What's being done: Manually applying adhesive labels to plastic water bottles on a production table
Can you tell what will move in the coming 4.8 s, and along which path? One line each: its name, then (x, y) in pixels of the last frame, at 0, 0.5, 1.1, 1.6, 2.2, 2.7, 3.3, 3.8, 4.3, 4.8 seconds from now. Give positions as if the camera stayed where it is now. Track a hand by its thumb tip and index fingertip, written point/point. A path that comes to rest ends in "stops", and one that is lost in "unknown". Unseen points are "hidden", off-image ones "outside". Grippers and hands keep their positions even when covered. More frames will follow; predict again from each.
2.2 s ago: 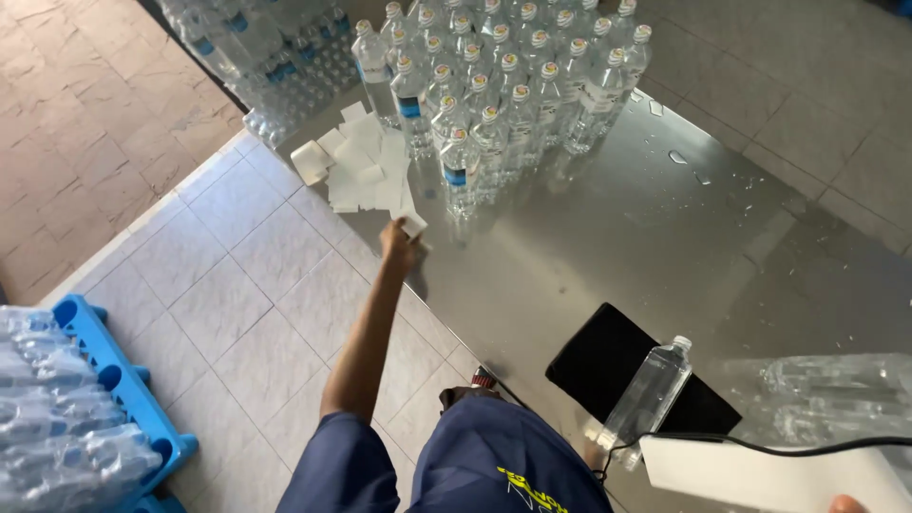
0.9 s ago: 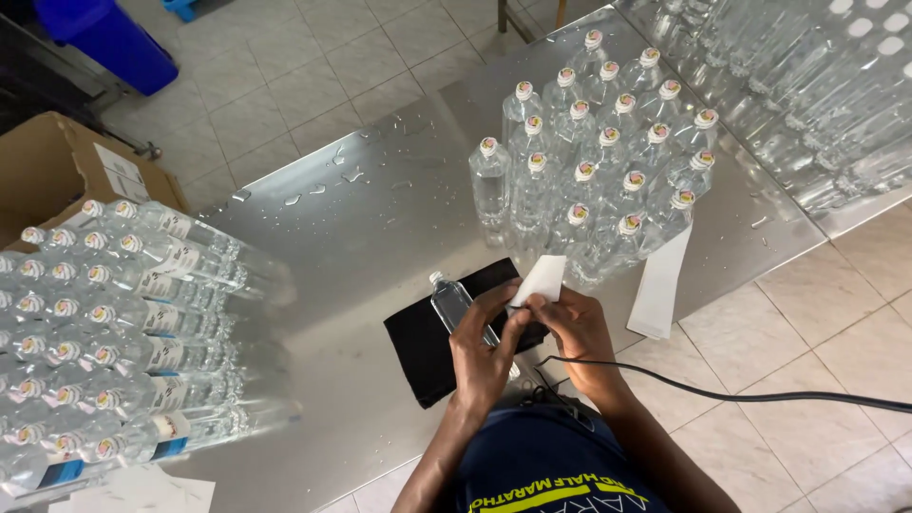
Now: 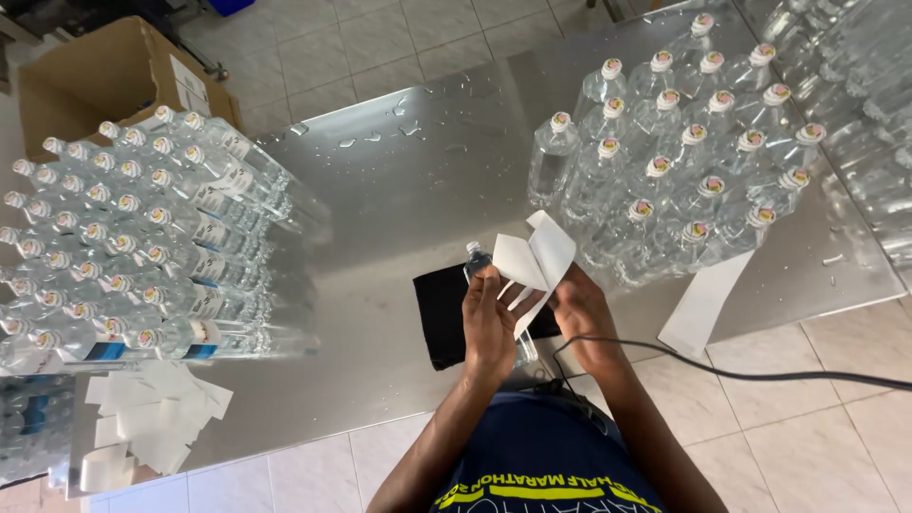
white and blue bottle label: (550, 252) (553, 268) (564, 281) (565, 297) (557, 302) (581, 267) (586, 261) (474, 284) (445, 248) (486, 282)
white backing paper piece: (516, 261) (486, 260) (504, 281) (504, 287) (458, 303) (147, 441) (169, 413) stops
left hand: (490, 271)/(498, 275) (467, 281)/(494, 263) (501, 282)/(522, 315) (500, 288)/(518, 322) (455, 308)/(465, 291) (197, 424)/(120, 457) (221, 399)/(182, 412) (458, 283)/(481, 269) (427, 256)/(420, 249) (470, 276)/(465, 241)
right hand: (584, 278)/(548, 248) (556, 275)/(552, 271) (589, 277)/(578, 277) (554, 302)/(553, 296) (555, 303)/(567, 303) (611, 271)/(609, 263) (581, 277)/(593, 267) (486, 282)/(479, 286) (506, 301)/(503, 279) (494, 272)/(493, 258)

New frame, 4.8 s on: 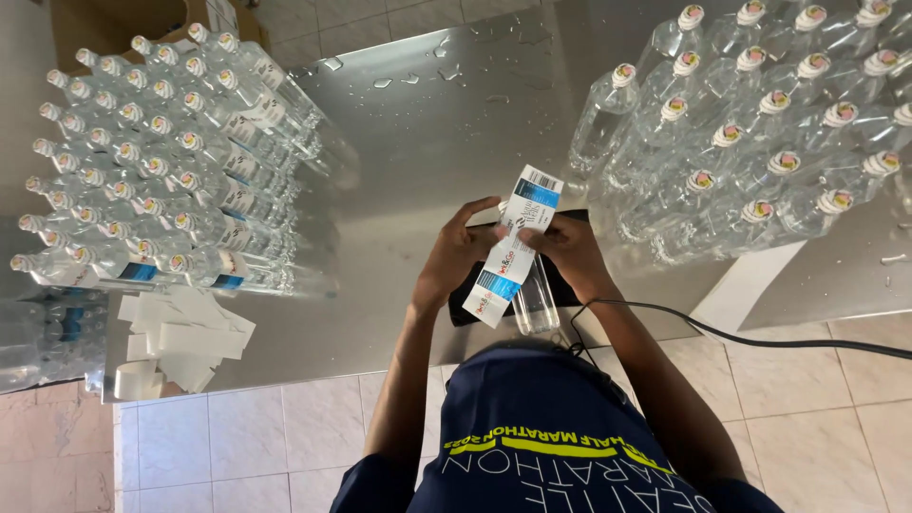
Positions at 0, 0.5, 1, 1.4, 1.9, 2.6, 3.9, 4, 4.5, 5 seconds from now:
clear plastic water bottle: (533, 292) (533, 292) (533, 292) (533, 292) (533, 292) (533, 292) (514, 254) (516, 259) (513, 258) (554, 255)
white and blue bottle label: (513, 245) (521, 226) (520, 239) (519, 240) (516, 237) (516, 237) (497, 224) (499, 231) (508, 254) (549, 254)
left hand: (498, 237)/(496, 200) (496, 261)/(500, 263) (494, 235)/(484, 247) (496, 227)/(485, 246) (493, 229)/(482, 241) (489, 235)/(486, 240) (474, 217)/(492, 212) (481, 218)/(497, 210) (485, 217)/(501, 207) (534, 225)/(534, 221)
right hand: (522, 235)/(522, 221) (540, 220)/(541, 221) (535, 236)/(548, 249) (531, 233)/(542, 250) (531, 234)/(540, 248) (530, 232)/(541, 251) (533, 201)/(541, 182) (530, 199)/(534, 182) (496, 281)/(541, 213) (519, 290)/(547, 240)

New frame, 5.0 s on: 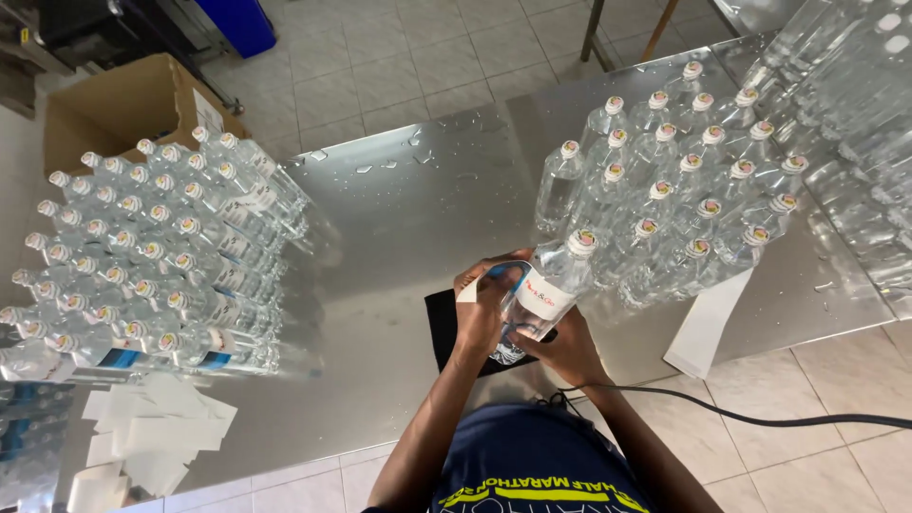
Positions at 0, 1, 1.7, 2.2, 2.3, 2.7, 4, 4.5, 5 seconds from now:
clear plastic water bottle: (544, 295) (568, 284) (556, 343) (501, 371) (494, 377) (401, 347) (272, 221) (262, 227) (262, 224)
white and blue bottle label: (539, 296) (554, 264) (566, 335) (493, 362) (467, 360) hidden (269, 226) stops
left hand: (525, 268)/(524, 264) (591, 324)/(549, 273) (572, 415)/(557, 338) (516, 421)/(524, 357) (498, 408)/(505, 338) (429, 367)/(398, 318) (298, 238)/(307, 229) (276, 255)/(299, 243) (270, 251)/(288, 242)
right hand: (514, 336)/(534, 287) (579, 289)/(566, 253) (546, 328)/(542, 275) (507, 366)/(493, 312) (512, 365)/(497, 309) (430, 368)/(419, 306) (540, 342)/(543, 323) (556, 336)/(553, 315) (603, 295)/(604, 274)

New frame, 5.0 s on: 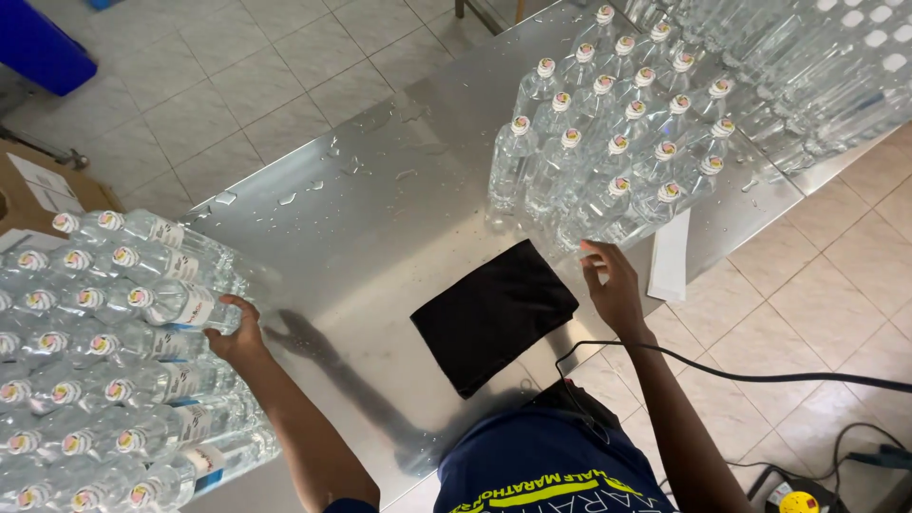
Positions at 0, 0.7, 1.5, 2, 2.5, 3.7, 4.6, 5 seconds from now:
clear plastic water bottle: (509, 168) (484, 175) (510, 301) (497, 317) (507, 316) stops
white and blue bottle label: (670, 256) (670, 256) (670, 256) (670, 256) (670, 256) (670, 238) (710, 229) (632, 284)
left hand: (205, 331)/(222, 313) (339, 357)/(342, 338) (442, 318)/(442, 289) (423, 342)/(441, 293) (429, 337)/(427, 302) (525, 313)/(507, 290) (672, 300)/(672, 261) (654, 321)/(632, 260)
right hand: (583, 261)/(579, 241) (476, 175)/(508, 139) (503, 261)/(527, 240) (466, 290)/(486, 266) (538, 315)/(526, 302) (661, 264)/(676, 263) (720, 284)/(722, 268) (638, 312)/(626, 287)

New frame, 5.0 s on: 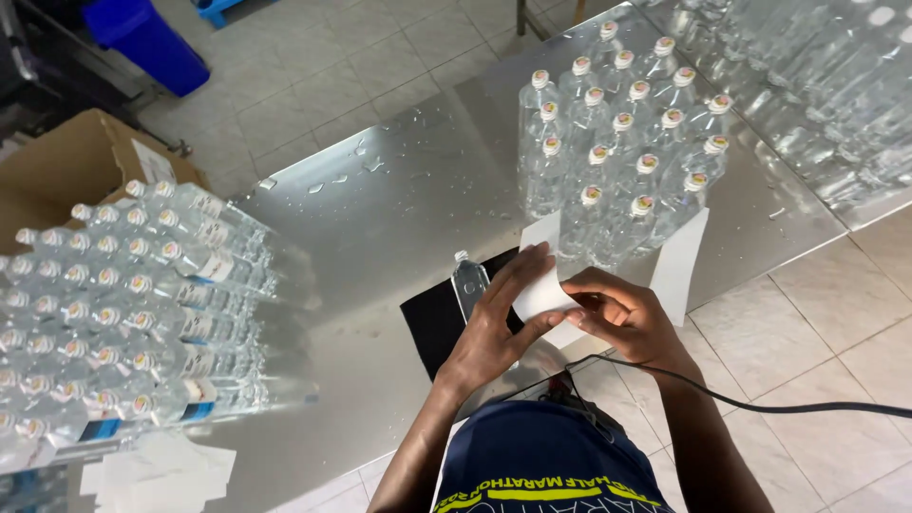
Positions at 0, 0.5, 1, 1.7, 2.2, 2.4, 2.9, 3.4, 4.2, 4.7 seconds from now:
white and blue bottle label: (542, 278) (517, 302) (524, 275) (539, 289) (520, 297) (509, 301) (496, 293) (483, 218) (434, 250) (483, 256)
white backing paper piece: hidden hidden (473, 270) (476, 279) (463, 277) (461, 278) (358, 330) (171, 478) hidden hidden
left hand: (566, 318)/(553, 257) (519, 312)/(518, 274) (449, 266)/(473, 268) (447, 268)/(465, 270) (443, 286)/(482, 249) (456, 279)/(477, 259) (343, 332)/(355, 315) (177, 481)/(154, 508) (404, 294)/(398, 264) (445, 279)/(453, 267)
right hand: (573, 314)/(564, 287) (527, 303)/(522, 288) (555, 293)/(542, 274) (541, 276)/(536, 276) (532, 288)/(512, 268) (525, 295)/(505, 276) (512, 283)/(504, 267) (498, 215)/(503, 206) (466, 250)/(454, 236) (518, 239)/(498, 234)

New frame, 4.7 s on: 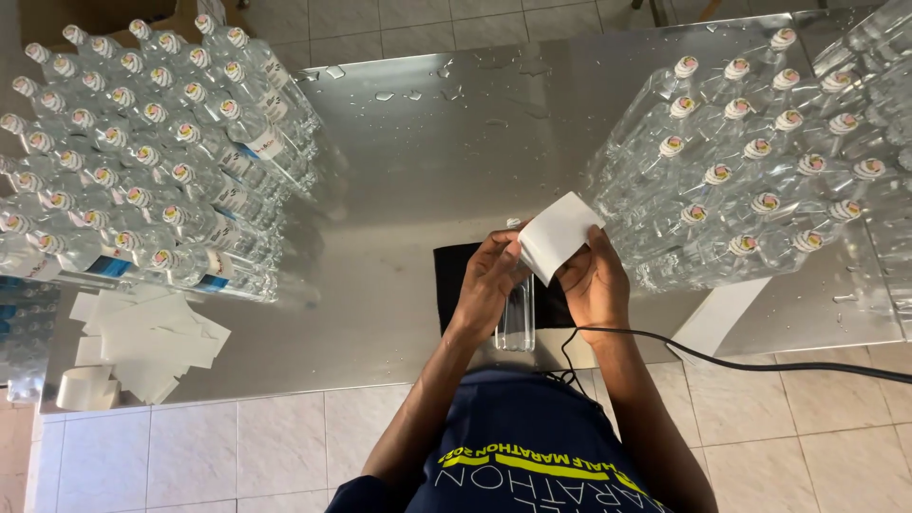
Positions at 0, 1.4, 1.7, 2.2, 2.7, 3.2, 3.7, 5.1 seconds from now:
white and blue bottle label: (559, 235) (555, 241) (544, 237) (487, 249) (559, 240) (571, 222) (505, 263) (518, 260)
white backing paper piece: hidden (506, 248) (489, 237) (439, 247) (212, 331) (202, 339) stops
left hand: (512, 245)/(523, 235) (482, 249)/(496, 247) (502, 263)/(499, 241) (433, 262)/(445, 256) (221, 343)/(215, 344) (367, 303)/(383, 293) (487, 241)/(502, 227) (500, 255)/(500, 261)
right hand: (601, 231)/(581, 218) (572, 256)/(567, 238) (555, 249)/(550, 234) (517, 253)/(517, 263) (590, 246)/(584, 230) (575, 251)/(567, 250) (531, 249)/(506, 244) (548, 259)/(549, 263)

